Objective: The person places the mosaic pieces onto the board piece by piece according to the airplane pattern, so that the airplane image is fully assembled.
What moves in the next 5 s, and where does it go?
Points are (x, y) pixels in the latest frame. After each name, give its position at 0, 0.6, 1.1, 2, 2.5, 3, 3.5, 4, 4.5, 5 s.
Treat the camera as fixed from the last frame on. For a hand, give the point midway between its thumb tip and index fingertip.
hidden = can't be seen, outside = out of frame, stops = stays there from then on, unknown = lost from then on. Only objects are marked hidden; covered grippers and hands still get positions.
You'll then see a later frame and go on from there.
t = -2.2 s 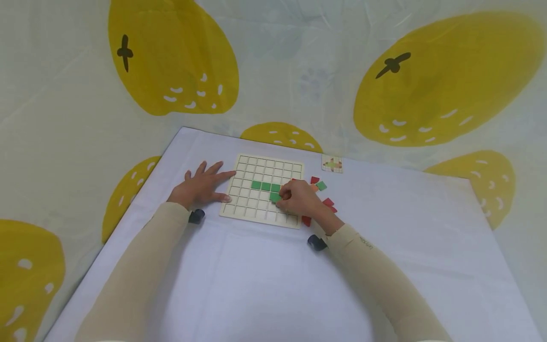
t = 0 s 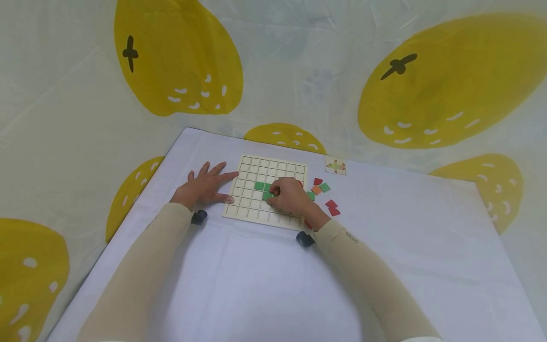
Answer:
green square tile: (310, 196) (310, 196) (310, 196) (310, 196) (312, 196) (306, 196) (299, 196) (291, 197) (283, 197) (276, 197)
right hand: (273, 199) (272, 198) (291, 193) (317, 197) (317, 198) (312, 199) (305, 198) (296, 200) (288, 199) (281, 200)

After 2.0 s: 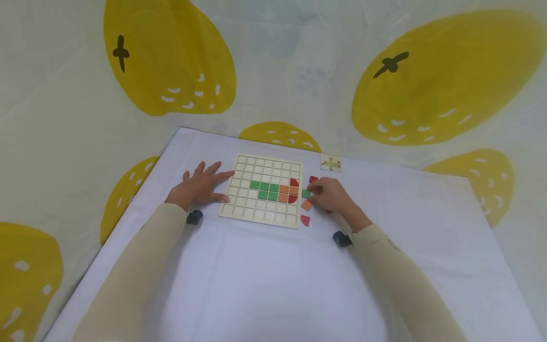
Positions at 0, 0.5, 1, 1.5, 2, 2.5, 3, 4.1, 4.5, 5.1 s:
green square tile: (306, 194) (307, 194) (301, 195) (294, 194) (286, 195) (279, 196) (272, 196) (264, 195) (261, 196) (257, 194)
right hand: (313, 196) (313, 196) (307, 197) (300, 197) (292, 198) (284, 198) (277, 199) (268, 198) (265, 198) (261, 197)

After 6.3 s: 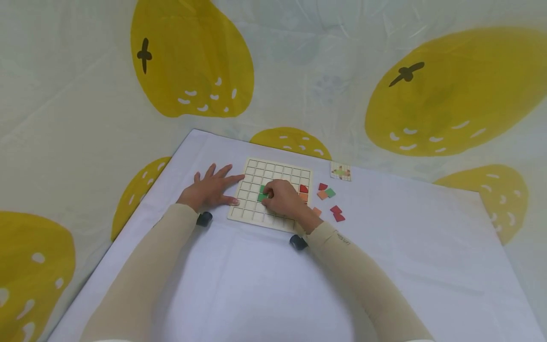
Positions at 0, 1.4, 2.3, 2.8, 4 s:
green square tile: (330, 192) (330, 192) (331, 193) (323, 192) (305, 195)
right hand: (267, 199) (336, 193) (338, 193) (329, 193) (309, 196)

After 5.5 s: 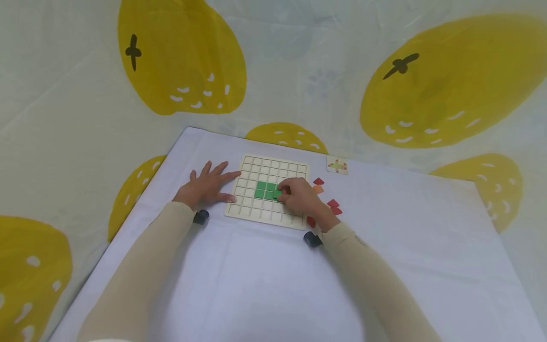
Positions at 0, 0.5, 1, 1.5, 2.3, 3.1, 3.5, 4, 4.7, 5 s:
green square tile: (278, 194) (269, 193) (264, 194) (259, 193) (252, 192) stops
right hand: (282, 195) (273, 196) (268, 197) (262, 196) (255, 195) (253, 194) (253, 194) (255, 193) (306, 205) (341, 215)

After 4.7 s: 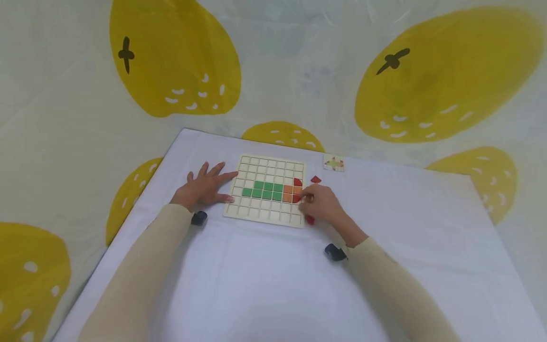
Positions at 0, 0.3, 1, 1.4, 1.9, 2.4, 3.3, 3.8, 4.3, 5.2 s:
red quarter-circle tile: (334, 207) (334, 207) (332, 207) (329, 207) (314, 202) (300, 197) (276, 192) (267, 191) (261, 190) (256, 187)
right hand: (305, 203) (340, 211) (339, 208) (336, 210) (321, 204) (306, 201) (281, 196) (271, 194) (267, 193) (262, 190)

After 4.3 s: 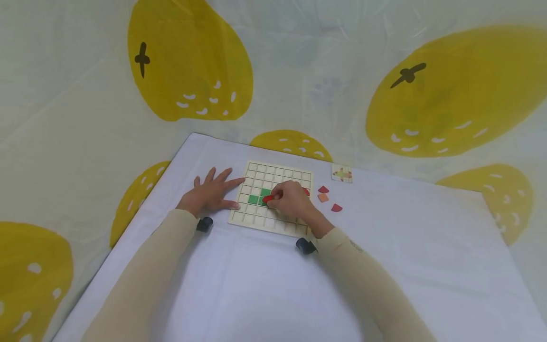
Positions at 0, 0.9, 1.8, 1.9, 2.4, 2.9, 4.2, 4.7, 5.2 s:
red quarter-circle tile: (268, 199) (263, 196) (258, 191) stops
right hand: (274, 202) (269, 199) (263, 193) (262, 193) (261, 193) (261, 192) (263, 190) (310, 195) (343, 210)

